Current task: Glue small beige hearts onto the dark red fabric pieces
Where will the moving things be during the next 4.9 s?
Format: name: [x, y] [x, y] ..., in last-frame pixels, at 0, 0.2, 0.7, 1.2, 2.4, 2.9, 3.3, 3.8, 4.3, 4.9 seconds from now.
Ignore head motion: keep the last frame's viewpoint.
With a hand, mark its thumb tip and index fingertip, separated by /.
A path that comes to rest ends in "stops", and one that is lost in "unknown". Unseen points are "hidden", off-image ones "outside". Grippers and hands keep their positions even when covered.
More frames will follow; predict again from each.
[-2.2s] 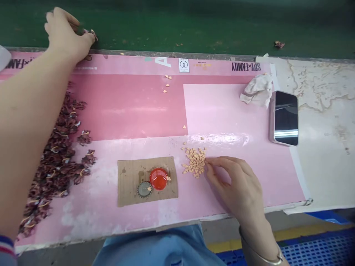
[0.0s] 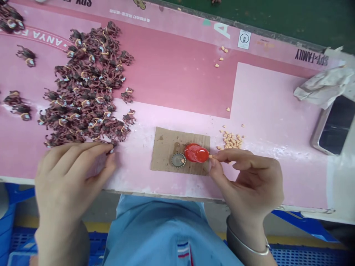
dark red piece: [111, 148] [114, 148] [154, 170] [168, 147] hidden [187, 186] [177, 112] [169, 41] outside outside
small beige heart: [211, 157] [213, 157] [194, 180] [252, 187] [203, 191] [195, 186] hidden hidden hidden hidden
left hand: [112, 154]/[109, 147] [109, 155]/[110, 148] [141, 179]/[147, 169] [142, 161]/[148, 154] unknown
right hand: [208, 162]/[229, 172] [211, 163]/[236, 173] [193, 182]/[223, 206] [247, 187]/[285, 214] [205, 193]/[241, 215] [197, 193]/[226, 214] [223, 183]/[229, 192] [256, 142]/[257, 143] [254, 136]/[253, 141] [212, 180]/[235, 204]

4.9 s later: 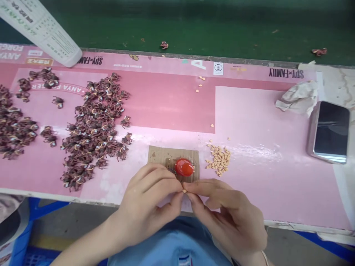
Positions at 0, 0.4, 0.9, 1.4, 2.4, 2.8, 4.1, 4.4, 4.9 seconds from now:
dark red piece: hidden hidden [122, 153] [130, 166] [154, 216] [152, 217] [153, 38] [163, 41] [163, 41]
dark red piece: [127, 139] [127, 139] [127, 139] [127, 139] [127, 139] [127, 139] [127, 139] [127, 139] [133, 146]
small beige heart: [184, 191] [173, 200] [195, 170] [198, 172] [169, 220] [161, 220] hidden hidden hidden
left hand: [175, 182]/[183, 192] [167, 195]/[173, 206] [119, 166]/[127, 158] [125, 177]/[135, 170] [151, 212]/[167, 221] [149, 209]/[167, 197] [150, 31]/[146, 34] [136, 51]/[133, 65] [130, 143]/[134, 143]
right hand: [191, 192]/[204, 213] [177, 197]/[174, 206] [202, 168]/[198, 176] [204, 170]/[200, 178] [174, 207]/[169, 225] [170, 208]/[165, 224] [236, 138]/[231, 143] [237, 138]/[232, 144] [211, 169]/[209, 177]

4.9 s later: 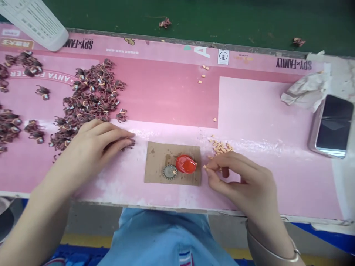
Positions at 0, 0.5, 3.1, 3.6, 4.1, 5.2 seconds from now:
dark red piece: [130, 143] [136, 138] [144, 80] [187, 53] [241, 19] [241, 19]
small beige heart: [205, 167] [198, 167] [148, 82] hidden hidden hidden
small beige heart: hidden hidden hidden hidden [190, 195] [198, 167]
left hand: [127, 139]/[131, 138] [133, 139]/[134, 137] [145, 103]/[137, 97] unknown
right hand: [214, 166]/[212, 174] [205, 168]/[202, 174] [245, 167]/[245, 165] [236, 170]/[224, 167] [199, 190]/[225, 208] [202, 170]/[217, 191]

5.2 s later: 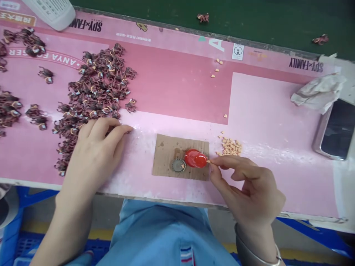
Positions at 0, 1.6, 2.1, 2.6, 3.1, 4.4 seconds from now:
dark red piece: [128, 130] [160, 66] outside stops
dark red piece: [130, 73] [130, 73] [130, 73] [133, 77] [145, 88] hidden
left hand: [123, 133]/[133, 130] [156, 58]/[148, 66] outside/[128, 9] [139, 73]/[124, 75] [144, 96]/[144, 90] [182, 183]/[189, 189]

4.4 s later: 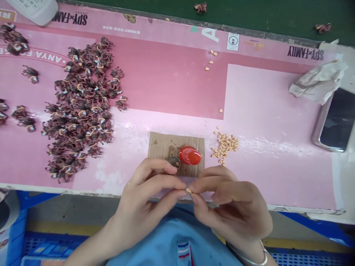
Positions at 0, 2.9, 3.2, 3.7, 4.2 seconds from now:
dark red piece: hidden [133, 3] [270, 23] stops
dark red piece: hidden hidden hidden [110, 79] [108, 118]
left hand: [175, 182]/[182, 188] outside [124, 64]/[108, 63] [118, 79]/[121, 76] [106, 140]/[122, 134]
right hand: [195, 186]/[209, 210] [257, 164]/[262, 162] [258, 158]/[257, 157] [237, 168]/[239, 169] [228, 167]/[225, 168]

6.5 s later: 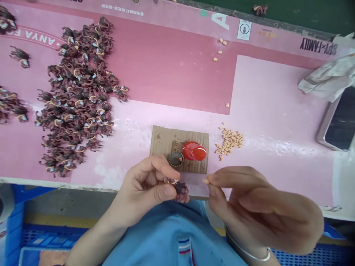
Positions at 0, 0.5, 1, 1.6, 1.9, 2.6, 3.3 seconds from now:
dark red piece: [179, 189] [183, 188] [153, 42] outside stops
dark red piece: hidden hidden hidden hidden [94, 30] [114, 145] hidden
small beige heart: hidden hidden hidden hidden hidden [220, 155] [192, 196]
left hand: [178, 188]/[177, 182] [181, 186]/[178, 180] [147, 50]/[146, 39] [113, 1]/outside [107, 31]/[109, 34] [120, 146]/[127, 138] [192, 194]/[189, 200]

